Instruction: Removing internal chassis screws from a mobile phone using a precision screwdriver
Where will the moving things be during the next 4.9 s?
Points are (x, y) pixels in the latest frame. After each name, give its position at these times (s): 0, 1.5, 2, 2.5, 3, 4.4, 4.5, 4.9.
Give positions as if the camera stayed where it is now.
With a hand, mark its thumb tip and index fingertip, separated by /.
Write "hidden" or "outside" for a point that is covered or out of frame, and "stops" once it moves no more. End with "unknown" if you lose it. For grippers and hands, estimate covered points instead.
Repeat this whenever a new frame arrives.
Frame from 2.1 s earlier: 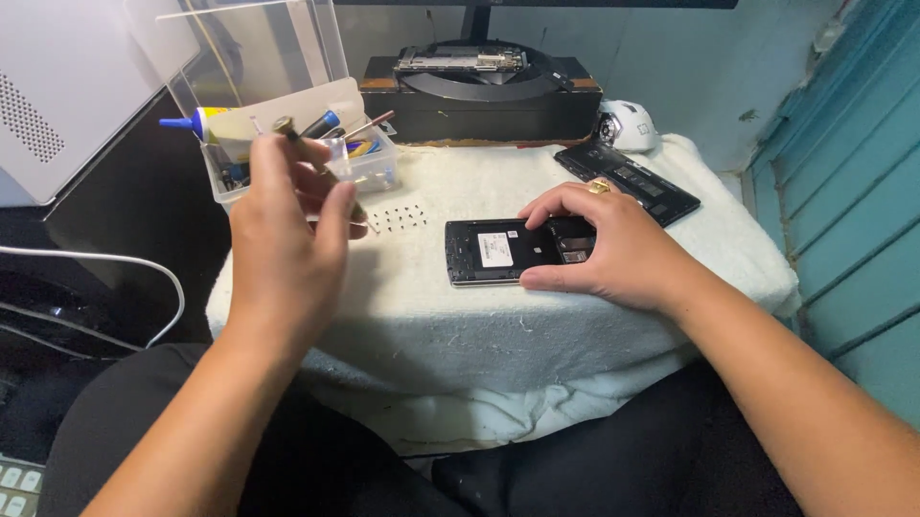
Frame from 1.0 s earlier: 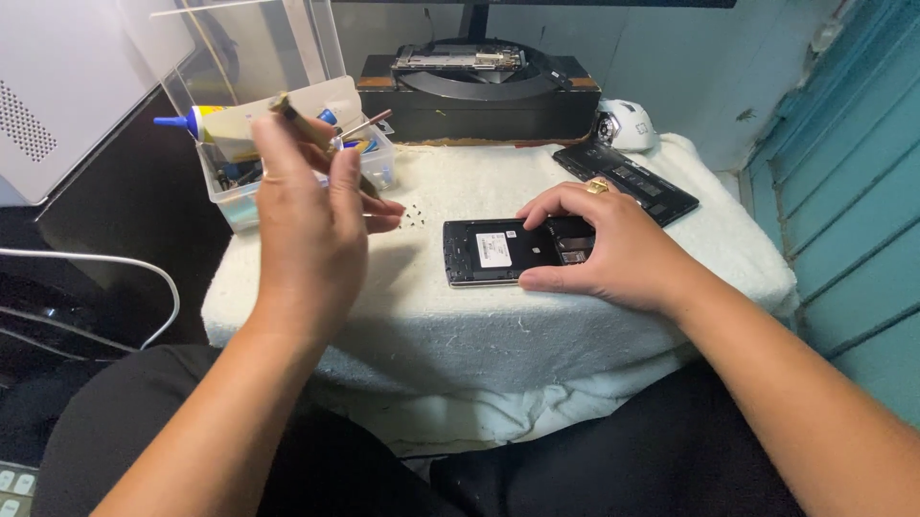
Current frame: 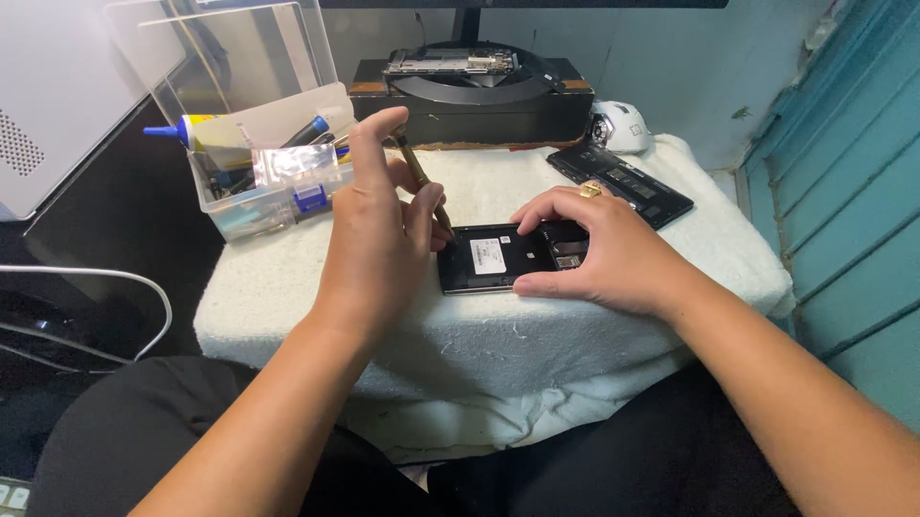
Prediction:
brass precision screwdriver: (425, 187) (427, 189) (449, 181) (457, 178) (452, 180) (293, 164) (302, 169) (281, 159)
left hand: (430, 192)/(406, 123) (431, 192)/(406, 129) (456, 202)/(452, 125) (458, 209)/(467, 117) (449, 207)/(457, 113) (306, 166)/(289, 162) (313, 170)/(297, 166) (286, 159)/(274, 152)

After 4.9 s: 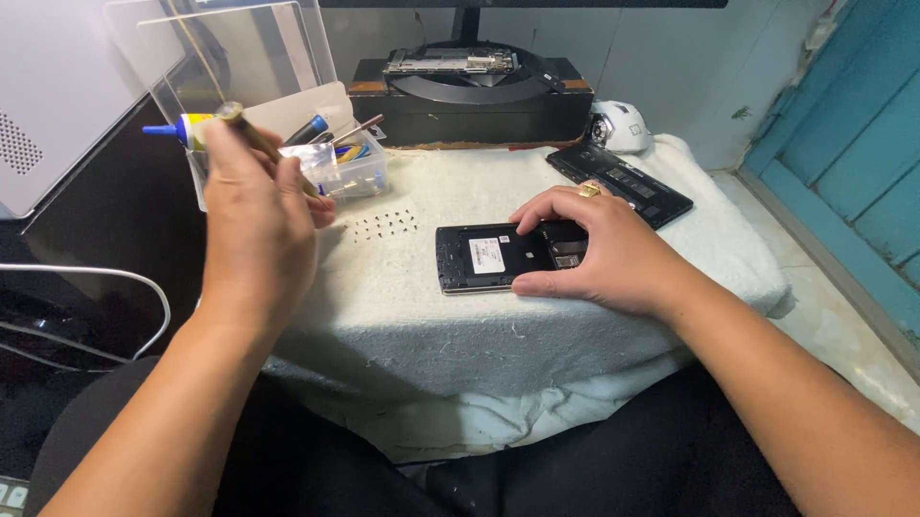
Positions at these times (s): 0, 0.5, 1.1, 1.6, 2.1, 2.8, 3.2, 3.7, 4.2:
brass precision screwdriver: (279, 158) (413, 174) (434, 175) (467, 166) (462, 164) (456, 169) (456, 167) (376, 152) (296, 178)
left hand: (285, 157)/(272, 150) (417, 179)/(379, 99) (431, 181)/(420, 114) (469, 184)/(480, 110) (458, 186)/(474, 99) (443, 193)/(458, 97) (458, 190)/(464, 100) (399, 164)/(354, 94) (309, 171)/(288, 168)

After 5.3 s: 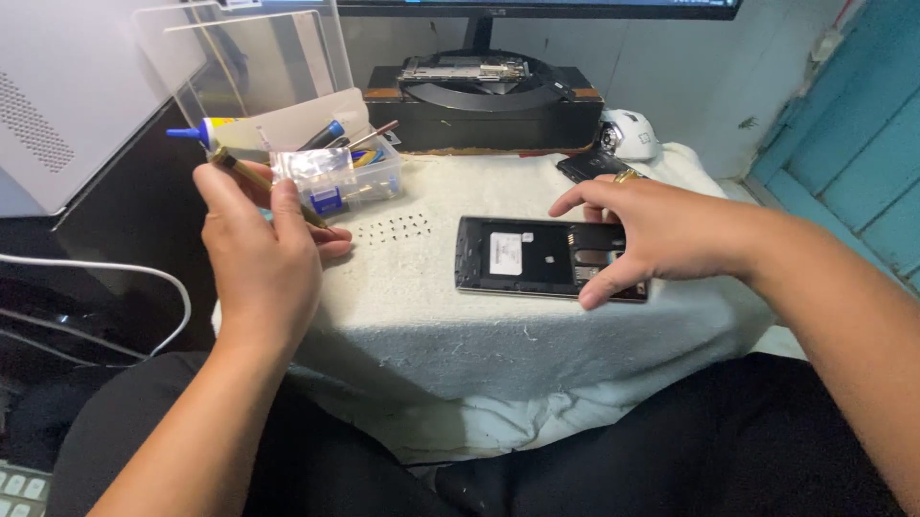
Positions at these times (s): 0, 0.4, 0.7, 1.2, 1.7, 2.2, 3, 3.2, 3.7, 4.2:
brass precision screwdriver: (276, 194) (281, 197) (280, 196) (276, 194) (279, 192) (414, 175) (450, 181) (477, 174) (465, 175) (465, 174)
black phone with exposed chassis: (552, 258) (570, 217) (574, 145) (559, 184) (543, 256) (543, 263) stops
left hand: (282, 180)/(266, 188) (286, 181)/(270, 187) (282, 178)/(269, 184) (277, 178)/(265, 186) (284, 178)/(273, 180) (427, 182)/(386, 113) (453, 198)/(438, 116) (467, 199)/(487, 114) (466, 200)/(469, 115) (458, 197)/(469, 116)
right hand: (581, 310)/(555, 218) (628, 208)/(598, 155) (597, 107)/(622, 55) (533, 155)/(504, 141) (498, 247)/(481, 223) (523, 307)/(509, 237) (527, 305)/(514, 236) (528, 304)/(520, 237) (530, 296)/(519, 235) (536, 260)/(523, 236)

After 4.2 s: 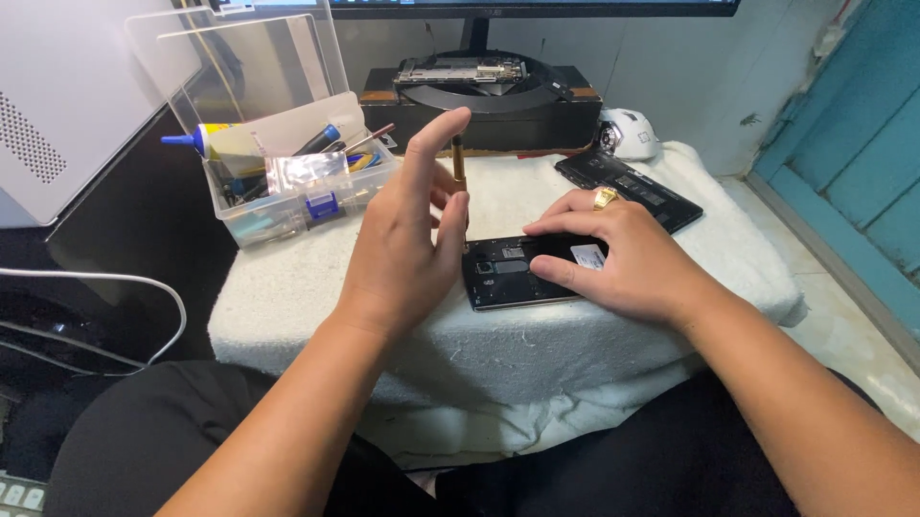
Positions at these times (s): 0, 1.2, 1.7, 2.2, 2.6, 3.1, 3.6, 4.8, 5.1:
brass precision screwdriver: (460, 180) (446, 180) (298, 167) (307, 191) (344, 174) (439, 187) (454, 183) (468, 178) (469, 178)
left hand: (453, 202)/(463, 121) (452, 206)/(430, 112) (330, 178)/(303, 159) (328, 197)/(302, 188) (366, 175)/(311, 123) (449, 194)/(418, 127) (462, 197)/(449, 116) (471, 203)/(478, 112) (468, 202)/(474, 106)

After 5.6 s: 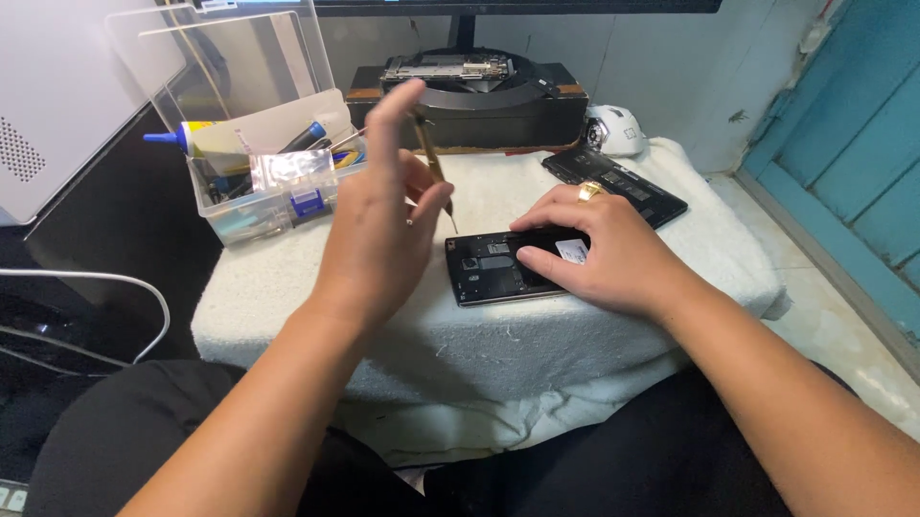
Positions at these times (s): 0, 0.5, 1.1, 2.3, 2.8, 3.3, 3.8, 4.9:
brass precision screwdriver: (434, 168) (260, 175) (296, 183) (472, 182) (498, 179) (499, 177) (483, 175) (508, 172)
left hand: (441, 196)/(415, 92) (280, 182)/(255, 169) (307, 187)/(291, 175) (479, 191)/(457, 124) (496, 195)/(504, 113) (493, 194)/(509, 116) (485, 188)/(478, 112) (510, 193)/(520, 119)

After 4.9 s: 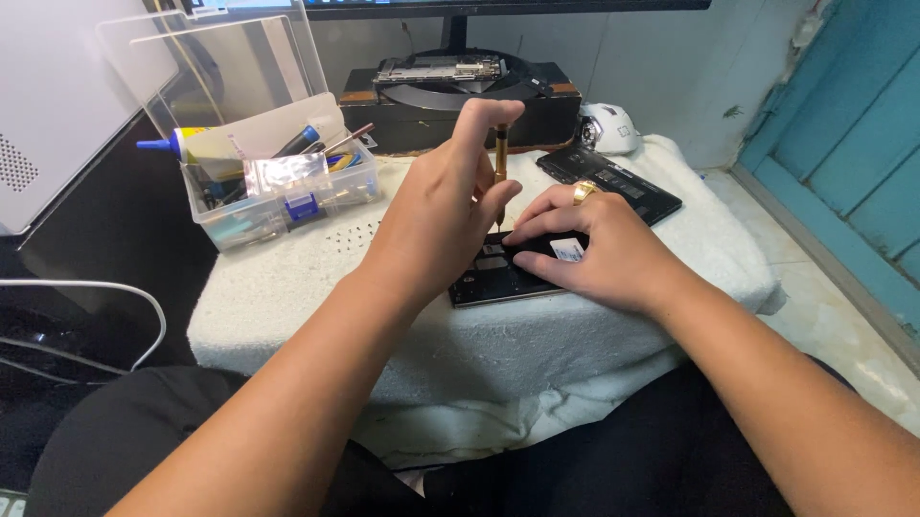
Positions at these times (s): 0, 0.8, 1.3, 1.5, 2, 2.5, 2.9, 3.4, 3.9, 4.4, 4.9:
brass precision screwdriver: (500, 172) (498, 172) (491, 175) (486, 174) (283, 168) (278, 193) (263, 182) (421, 215) (480, 207) (498, 201) (506, 203)
left hand: (503, 193)/(512, 119) (495, 196)/(512, 113) (492, 201)/(499, 111) (487, 200)/(487, 109) (309, 171)/(288, 165) (285, 185)/(271, 181) (273, 172)/(254, 170) (431, 214)/(391, 151) (484, 206)/(464, 145) (494, 210)/(502, 132) (499, 218)/(523, 136)

